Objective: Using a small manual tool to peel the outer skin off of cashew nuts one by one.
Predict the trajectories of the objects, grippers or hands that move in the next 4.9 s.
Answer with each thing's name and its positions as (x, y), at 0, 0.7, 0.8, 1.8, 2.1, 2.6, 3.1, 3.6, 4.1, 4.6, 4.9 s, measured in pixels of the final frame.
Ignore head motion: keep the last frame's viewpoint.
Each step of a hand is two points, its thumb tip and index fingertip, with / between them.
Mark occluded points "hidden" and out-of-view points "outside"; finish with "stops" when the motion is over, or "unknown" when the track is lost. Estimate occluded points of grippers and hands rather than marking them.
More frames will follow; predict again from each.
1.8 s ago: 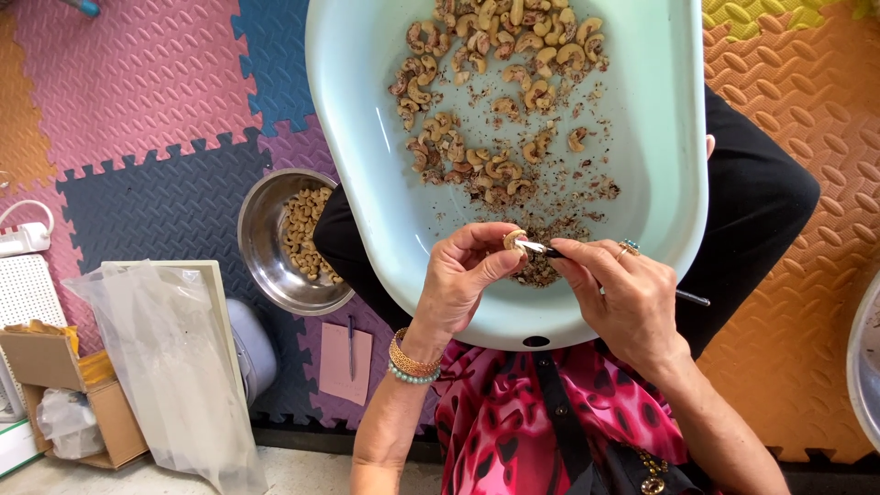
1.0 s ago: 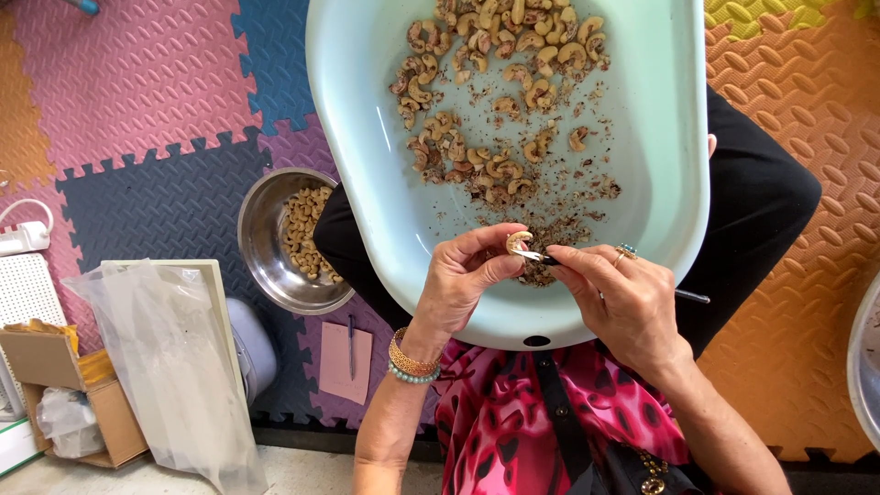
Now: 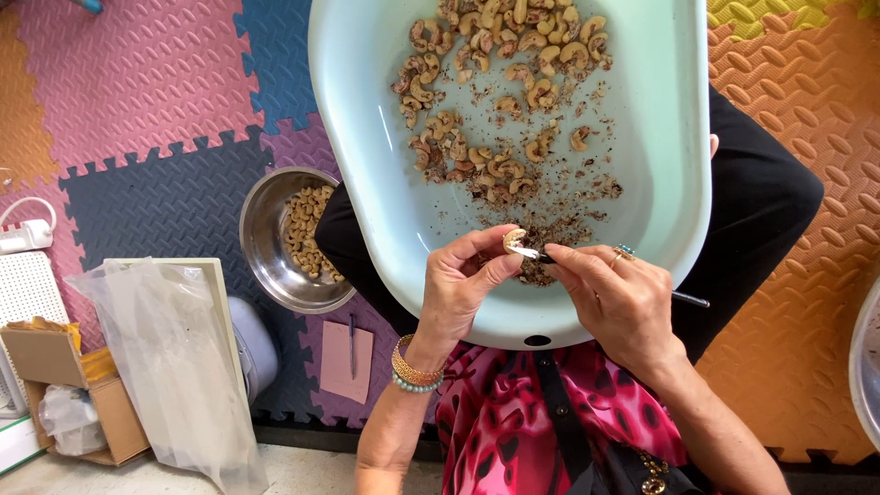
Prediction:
cashew nut: (513, 239) (512, 243) (511, 242) (511, 240) (517, 247) (518, 253) (523, 254) (522, 254) (525, 253) (511, 250) (511, 248)
left hand: (520, 259)/(512, 227) (523, 261)/(511, 232) (522, 260)/(510, 231) (509, 254)/(504, 234) stops

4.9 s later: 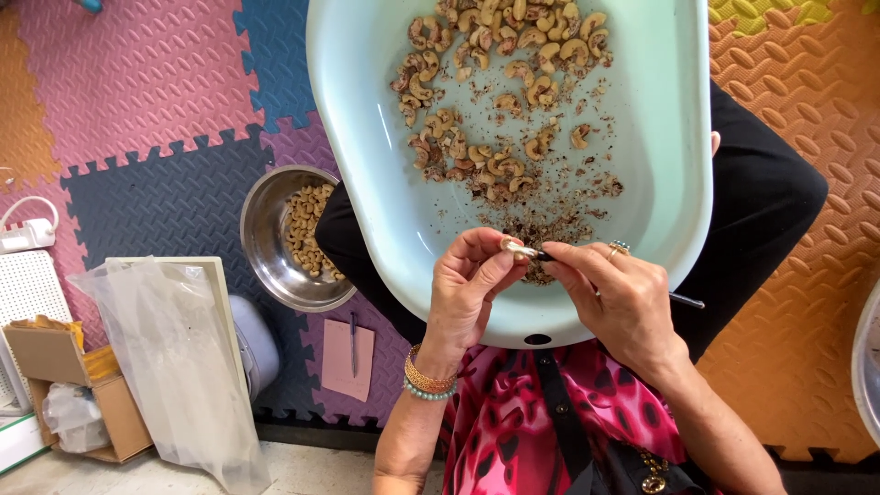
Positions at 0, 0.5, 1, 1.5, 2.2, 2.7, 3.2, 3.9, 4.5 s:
left hand: (508, 253)/(502, 237) (526, 268)/(510, 230) (518, 271)/(503, 243) (515, 272)/(507, 244) (495, 257)/(506, 235) (504, 255)/(505, 227) (505, 254)/(507, 226) (511, 265)/(514, 240) (505, 256)/(506, 245)

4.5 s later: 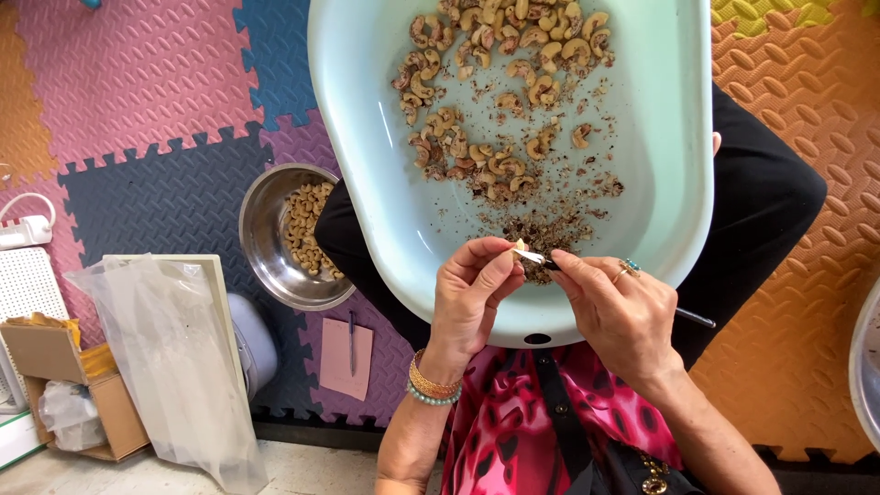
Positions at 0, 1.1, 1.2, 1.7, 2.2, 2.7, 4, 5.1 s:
small black-handled peeling knife: (550, 263) (548, 267) (548, 267) (555, 259) (555, 247) (582, 241) (579, 239) (566, 242)
cashew nut: (518, 249) (516, 251) (516, 251) (516, 250) (503, 266) hidden hidden hidden
cashew nut: hidden hidden hidden hidden hidden hidden (539, 213) (544, 247)
left hand: (505, 256)/(506, 245) (500, 258)/(486, 250) (502, 259)/(483, 250) (511, 259)/(479, 250) (501, 273)/(471, 261) (276, 253)/(241, 242) (545, 229)/(537, 211) (536, 255)/(544, 245)
right hand: (568, 265)/(562, 258) (564, 269)/(560, 262) (563, 269)/(559, 261) (571, 263)/(565, 256) (572, 252)/(566, 242) (593, 244)/(589, 236) (589, 243)/(584, 233) (568, 243)/(561, 230)

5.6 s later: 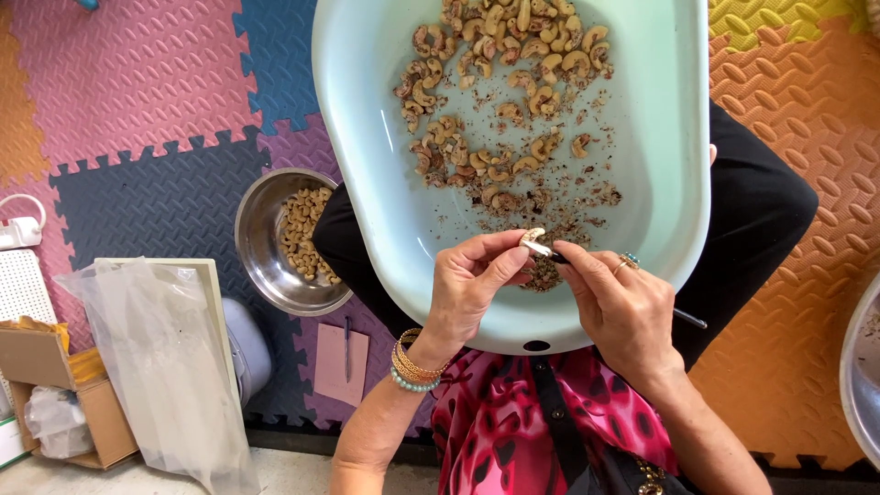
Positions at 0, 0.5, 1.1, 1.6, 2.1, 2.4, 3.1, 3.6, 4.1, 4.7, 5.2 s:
small black-handled peeling knife: (557, 257) (562, 254) (555, 257) (560, 256) (558, 257) (570, 250) (570, 266) (566, 268) (576, 271) (577, 274) (580, 257)
cashew nut: (532, 237) (527, 244) (529, 241) (524, 237) (528, 239) (535, 248) (542, 264) (536, 263) (540, 270) (531, 255) (538, 255)
left hand: (522, 252)/(522, 233) (524, 256)/(521, 239) (523, 257)/(518, 239) (521, 258)/(513, 242) (523, 259)/(517, 243) (532, 265)/(526, 249) (533, 273)/(534, 257) (533, 274)/(526, 252) (535, 275)/(534, 262) (524, 256)/(522, 243) (531, 256)/(527, 245)
right hand: (570, 261)/(560, 244) (576, 259)/(566, 244) (569, 259)/(560, 248) (570, 260)/(563, 246) (571, 261)/(562, 249) (581, 256)/(569, 245) (561, 274)/(555, 260) (550, 272)/(552, 267) (557, 269)/(557, 282) (556, 270)/(552, 274) (560, 257)/(564, 272)

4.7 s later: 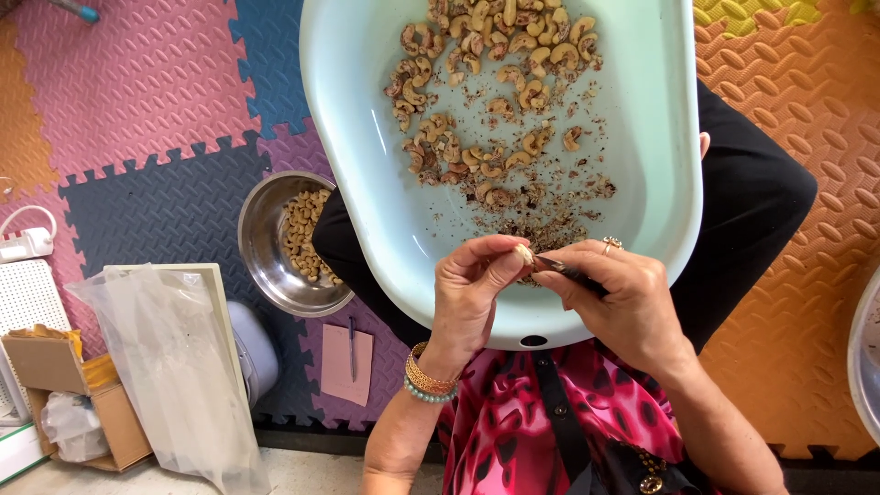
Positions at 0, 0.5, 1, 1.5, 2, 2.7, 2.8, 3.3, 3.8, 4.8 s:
small black-handled peeling knife: (568, 272) (571, 255) (569, 258) (559, 270) (557, 260) (548, 260) (548, 253) (550, 265) (551, 248) (549, 261)
cashew nut: (524, 254) (531, 253) (532, 254) (538, 275) (522, 243) (516, 242) (521, 249) (518, 245) (530, 260) (519, 245)
left hand: (517, 255)/(514, 243) (524, 256)/(520, 244) (521, 254)/(519, 245) (534, 279)/(534, 252) (520, 258)/(518, 235) (521, 259)/(514, 236) (523, 262)/(519, 241) (518, 259)/(516, 236) (530, 272)/(526, 249) (516, 261)/(511, 242)
right hand: (547, 269)/(543, 273) (551, 255)/(555, 271) (547, 261)/(545, 253) (556, 263)/(542, 257) (572, 264)/(559, 247) (568, 264)/(553, 250) (573, 258)/(554, 246) (566, 268)/(556, 254) (570, 249)/(555, 235) (567, 266)/(556, 251)

